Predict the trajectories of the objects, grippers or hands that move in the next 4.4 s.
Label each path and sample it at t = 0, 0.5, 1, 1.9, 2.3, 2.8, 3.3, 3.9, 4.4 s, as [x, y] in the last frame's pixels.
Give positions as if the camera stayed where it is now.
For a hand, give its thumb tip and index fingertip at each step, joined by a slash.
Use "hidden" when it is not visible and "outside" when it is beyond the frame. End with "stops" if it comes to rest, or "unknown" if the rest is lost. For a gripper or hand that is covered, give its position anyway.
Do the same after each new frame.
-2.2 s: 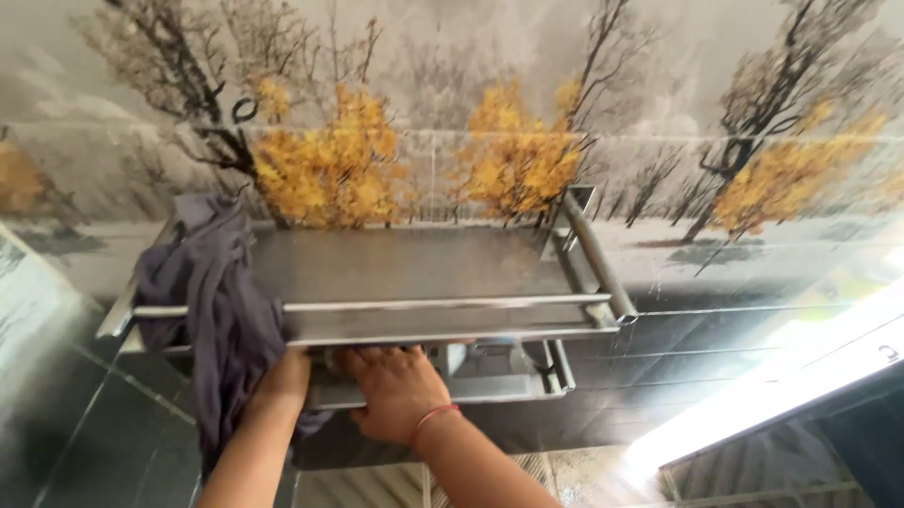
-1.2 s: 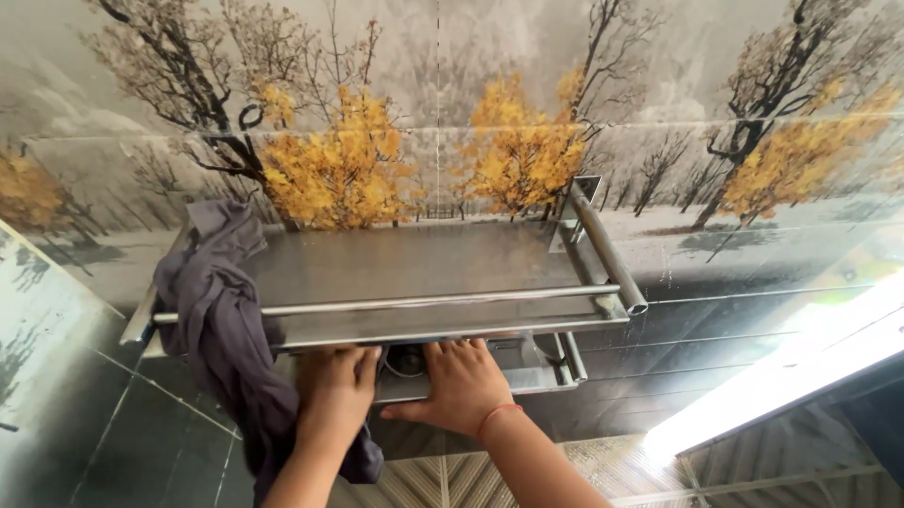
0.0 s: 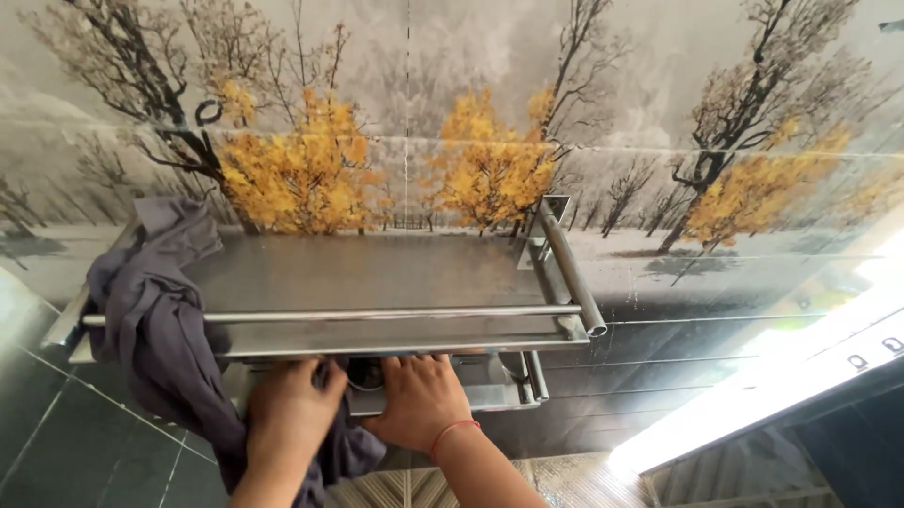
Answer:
left hand: [337, 366]/[325, 354] [334, 346]/[316, 349] [336, 343]/[318, 342] [332, 367]/[325, 362] [343, 398]/[335, 388] [336, 377]/[328, 368] [336, 369]/[327, 365] [336, 343]/[323, 347] [338, 349]/[324, 351]
right hand: [362, 423]/[391, 353] [365, 416]/[387, 351] [366, 418]/[390, 353] [363, 422]/[388, 349] [364, 412]/[388, 357] [364, 418]/[370, 351] stops

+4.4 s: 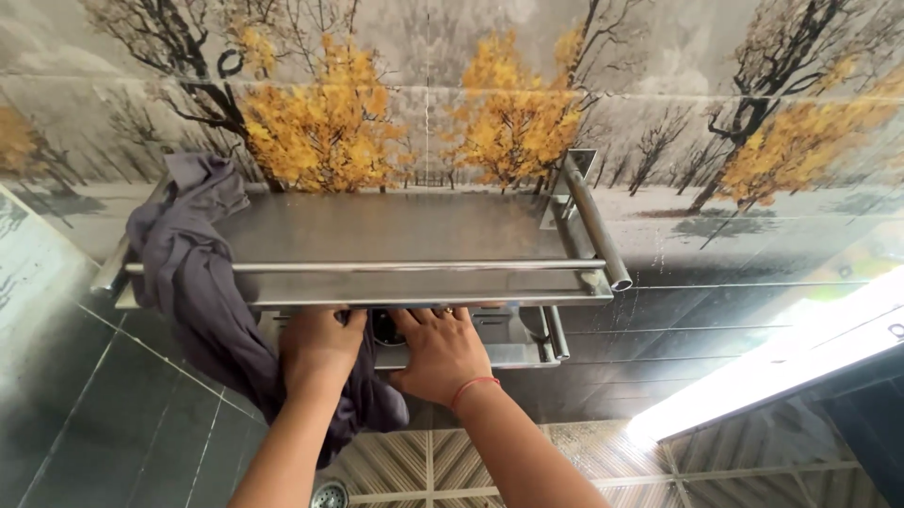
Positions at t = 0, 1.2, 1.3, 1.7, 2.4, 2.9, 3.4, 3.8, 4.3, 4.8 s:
purple-grey cloth: [213, 317] [196, 308] [201, 310] [205, 311] [217, 318] stops
left hand: [362, 309]/[349, 311] [364, 337]/[354, 332] [359, 309]/[348, 306] [361, 325]/[353, 321] [358, 314]/[346, 319] [358, 314]/[349, 311] [354, 324]/[348, 324] [351, 315]/[343, 315] [359, 310]/[348, 310] [361, 315]/[351, 315]

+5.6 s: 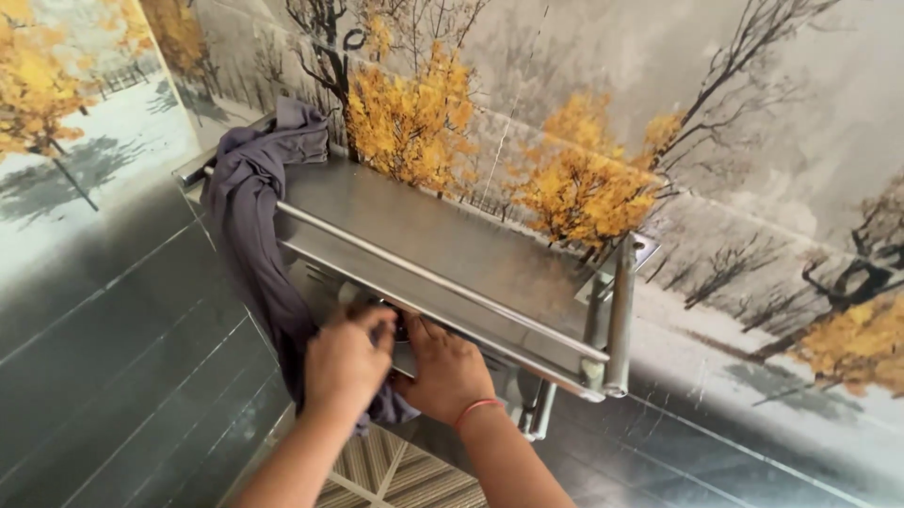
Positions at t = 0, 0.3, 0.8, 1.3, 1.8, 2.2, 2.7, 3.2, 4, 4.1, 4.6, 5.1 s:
purple-grey cloth: [260, 268] [268, 278] [273, 286] [273, 283] [266, 271] [264, 267] [269, 263] [286, 260] [271, 247] [272, 249] [271, 249] [268, 240]
left hand: [391, 321]/[388, 312] [389, 328]/[383, 321] [384, 335]/[381, 322] [379, 332]/[379, 317] [374, 330]/[376, 317] [378, 301]/[376, 299] [382, 291]/[375, 286] [384, 293]/[371, 288] [380, 294]/[380, 287] [391, 283]/[375, 272] [392, 283]/[376, 268] [383, 292]/[376, 292]

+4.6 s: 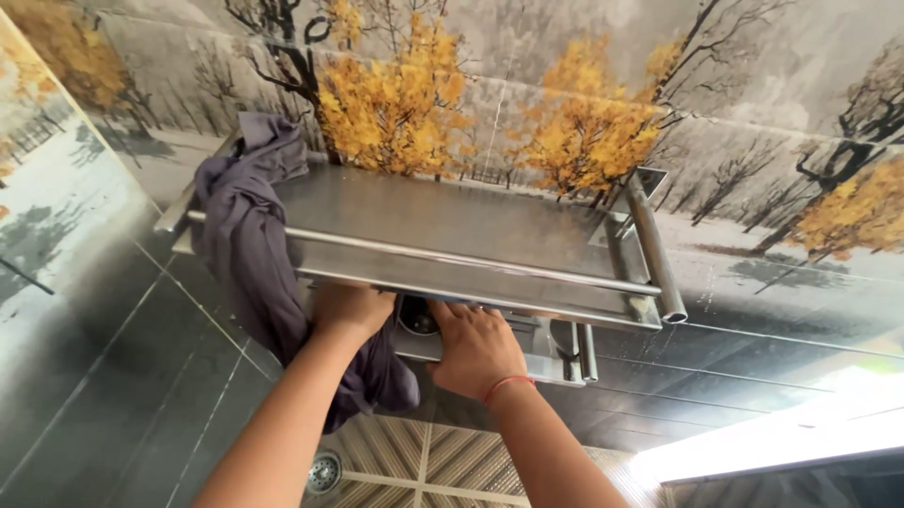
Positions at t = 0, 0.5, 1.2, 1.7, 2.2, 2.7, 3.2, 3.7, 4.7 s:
purple-grey cloth: [260, 282] [257, 273] [254, 283] [252, 287] [249, 286] [252, 288] [245, 292] [248, 294] [251, 287]
left hand: [397, 281]/[375, 270] [393, 293]/[385, 294] [404, 350]/[401, 342] [408, 348]/[402, 340] [406, 344]/[377, 323] [405, 344]/[376, 334] [405, 347]/[380, 341] [423, 350]/[400, 347] [386, 323]/[367, 318]
right hand: [427, 367]/[435, 291] [431, 368]/[435, 295] [423, 374]/[432, 302] [427, 371]/[432, 301] [423, 364]/[423, 301] [429, 373]/[435, 302] [425, 378]/[429, 305] [432, 369]/[424, 306] [438, 374]/[422, 327]

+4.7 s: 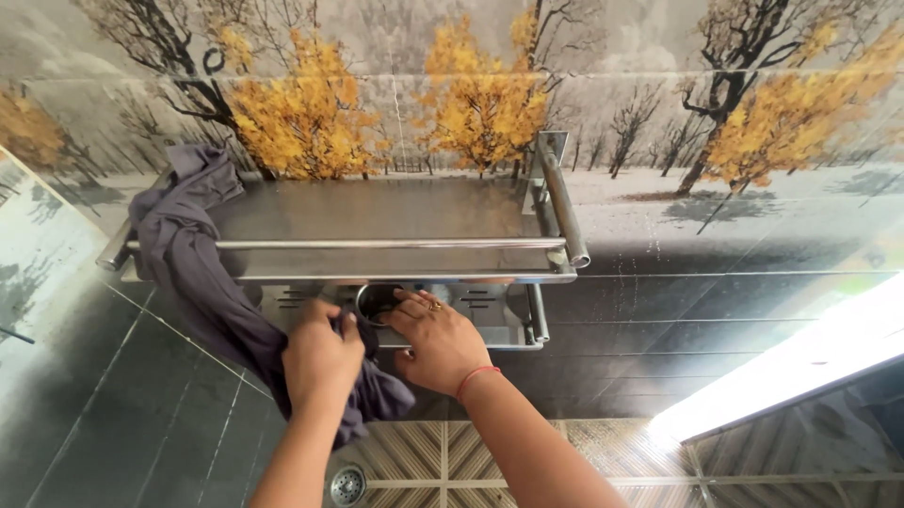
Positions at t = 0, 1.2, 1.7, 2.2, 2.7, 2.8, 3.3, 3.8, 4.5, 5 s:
purple-grey cloth: [215, 299] [210, 298] [224, 307] [216, 302] [221, 300] [218, 301] [228, 302] [228, 305] stops
left hand: [350, 314]/[332, 313] [360, 318]/[358, 315] [380, 313]/[372, 282] [393, 325]/[375, 287] [396, 328]/[376, 288] [397, 324]/[374, 287] [398, 332]/[375, 282] [399, 333]/[370, 282] stops
right hand: [403, 354]/[383, 313] [380, 354]/[370, 297] [482, 278]/[488, 280] [424, 319]/[420, 297] [420, 306]/[421, 295] [419, 301]/[423, 296] [419, 309]/[421, 303] [415, 298]/[422, 286] [419, 307]/[426, 300] [419, 280]/[427, 270]

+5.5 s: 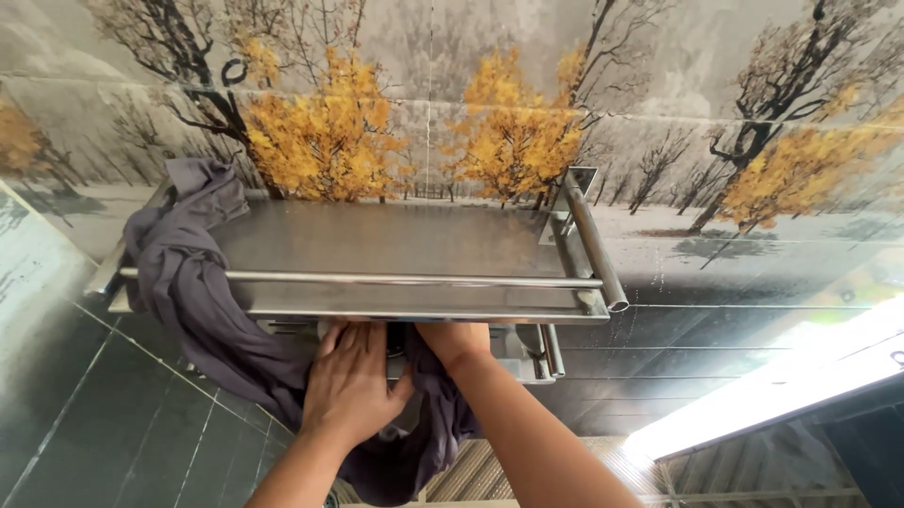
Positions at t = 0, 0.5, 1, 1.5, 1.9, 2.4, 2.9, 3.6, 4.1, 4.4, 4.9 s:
purple-grey cloth: [223, 339] [215, 338] [217, 347] [199, 343] [221, 345] [214, 336] [210, 336] [193, 327] [196, 331] [202, 331] [193, 334]
left hand: [410, 369]/[373, 311] [410, 382]/[375, 307] [376, 411]/[316, 364] [359, 370]/[319, 316] [362, 340]/[332, 301] [363, 359]/[339, 315] [363, 361]/[330, 314] [353, 344]/[327, 322] [349, 333]/[336, 317] [386, 365]/[359, 331] [370, 364]/[360, 342]
right hand: [414, 297]/[420, 287] [420, 299]/[423, 292] [364, 326]/[356, 325] [370, 406]/[374, 350] [380, 397]/[390, 365] [380, 397]/[388, 371] [386, 393]/[389, 370] [374, 395]/[378, 363] [370, 395]/[377, 362] [379, 380]/[391, 373] [373, 388]/[390, 373]

